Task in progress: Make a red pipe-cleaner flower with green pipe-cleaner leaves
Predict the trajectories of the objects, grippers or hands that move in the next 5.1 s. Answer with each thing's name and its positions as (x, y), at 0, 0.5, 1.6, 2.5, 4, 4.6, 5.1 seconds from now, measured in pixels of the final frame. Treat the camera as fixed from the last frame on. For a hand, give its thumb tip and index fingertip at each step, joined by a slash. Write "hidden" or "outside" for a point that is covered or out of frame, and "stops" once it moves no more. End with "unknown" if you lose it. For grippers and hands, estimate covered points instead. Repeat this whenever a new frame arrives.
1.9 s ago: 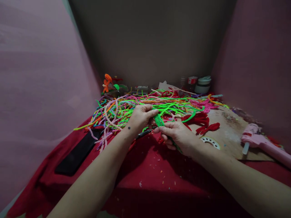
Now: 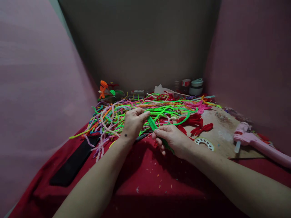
green pipe-cleaner leaf: (153, 124) (153, 117) (159, 126) (158, 124) (152, 105) (153, 114) (149, 117)
left hand: (152, 112)/(147, 117) (161, 119)/(153, 126) (160, 130)/(161, 133) (157, 124)/(156, 130) (152, 111)/(151, 115) (163, 122)/(159, 125) (155, 114)/(149, 119)
right hand: (153, 131)/(154, 137) (156, 128)/(155, 133) (159, 132)/(163, 133) (162, 124)/(160, 128) (163, 120)/(163, 127) (158, 127)/(160, 133) (157, 130)/(160, 138)

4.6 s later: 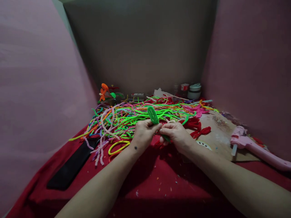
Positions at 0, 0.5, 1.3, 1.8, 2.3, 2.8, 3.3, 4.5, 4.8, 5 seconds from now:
green pipe-cleaner leaf: (154, 117) (150, 120) (152, 126) (151, 126) (150, 118) (150, 120) (151, 126) (150, 124) (149, 126) (149, 126)
left hand: (163, 125)/(159, 128) (156, 117)/(149, 122) (149, 115)/(146, 120) (147, 114)/(145, 120) (158, 124)/(159, 124) (158, 120)/(149, 128) (149, 115)/(144, 118) (147, 111)/(145, 113) (144, 114)/(142, 118) (144, 113)/(144, 117)
right hand: (159, 130)/(160, 136) (158, 133)/(160, 140) (158, 136)/(161, 142) (157, 136)/(160, 142) (159, 134)/(160, 139) (159, 134)/(159, 139) (157, 136)/(160, 143) (157, 138)/(157, 142) (156, 140)/(157, 144) (155, 139)/(156, 144)

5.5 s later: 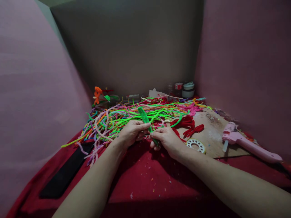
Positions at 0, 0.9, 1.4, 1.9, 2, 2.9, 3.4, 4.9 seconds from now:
green pipe-cleaner leaf: (145, 119) (143, 108) (173, 123) stops
green pipe cleaner: hidden hidden hidden hidden hidden hidden (152, 98) (140, 97)
left hand: (151, 124)/(144, 131) (150, 122)/(146, 126) (162, 117)/(161, 121) (146, 109)/(147, 111) (145, 110)/(146, 112) (161, 115)/(159, 107) (151, 114)/(147, 106) (147, 119)/(146, 114)
right hand: (151, 135)/(149, 140) (142, 148)/(144, 155) (142, 155)/(143, 163) (141, 159)/(139, 165) (141, 159)/(140, 166) unknown

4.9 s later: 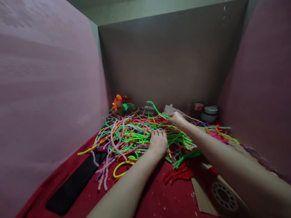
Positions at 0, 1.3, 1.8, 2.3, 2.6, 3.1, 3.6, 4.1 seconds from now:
green pipe cleaner: (159, 113) (163, 130) (158, 147) (158, 149) (162, 144) (168, 144) (166, 126) (201, 144)
left hand: (164, 138)/(163, 131) (159, 117)/(160, 119) (149, 116)/(150, 117) (148, 118)/(148, 118) (150, 115)/(152, 114) (160, 127)/(161, 127) (156, 123)/(156, 125) (177, 143)/(175, 142)
right hand: (167, 120)/(168, 123) (176, 140)/(172, 144) (166, 164)/(164, 169) (167, 170)/(165, 177) (169, 162)/(167, 171) (173, 158)/(171, 166) (189, 157)/(181, 142) (189, 142)/(185, 142)

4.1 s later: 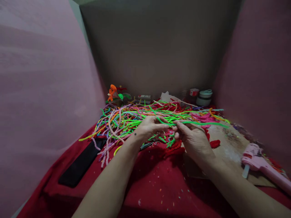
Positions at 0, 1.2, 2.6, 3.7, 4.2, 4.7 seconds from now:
green pipe cleaner: (189, 122) (180, 123) (182, 128) (179, 130) (178, 130) (173, 132)
left hand: (167, 124)/(166, 123) (139, 119)/(138, 120) (154, 126)/(152, 127) (146, 124)/(146, 125) (113, 124)/(117, 123) unknown
right hand: (178, 122)/(175, 122) (174, 128)/(172, 135) (171, 132)/(171, 133) (170, 131)/(172, 133) (169, 132)/(171, 135) (170, 131)/(169, 137)

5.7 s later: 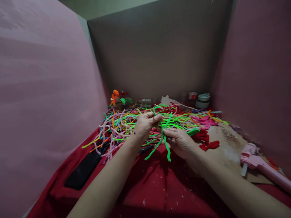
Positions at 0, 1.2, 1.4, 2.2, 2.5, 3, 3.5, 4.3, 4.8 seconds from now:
green pipe cleaner: (165, 138) (167, 134) (168, 129) (173, 127) (174, 128) (175, 128) (176, 130) (178, 130) (174, 134)
green pipe cleaner: (160, 121) (169, 123) (172, 118) (166, 123) (163, 123) (157, 120) (156, 118) (163, 117) (157, 126)
left hand: (164, 116)/(161, 120) (169, 131)/(168, 128) (172, 132)/(170, 127) (171, 129)/(169, 127) (169, 130)/(166, 128) (165, 129)/(163, 131) (166, 132)/(164, 131) (166, 131)/(165, 130) (165, 132)/(166, 132)
right hand: (163, 130)/(162, 132) (170, 129)/(172, 130) (171, 127)/(172, 128) (171, 127)/(171, 129) (169, 128)/(169, 131) (167, 133)/(164, 132) (168, 131)/(166, 137) (168, 132)/(164, 137) (170, 135)/(164, 134)

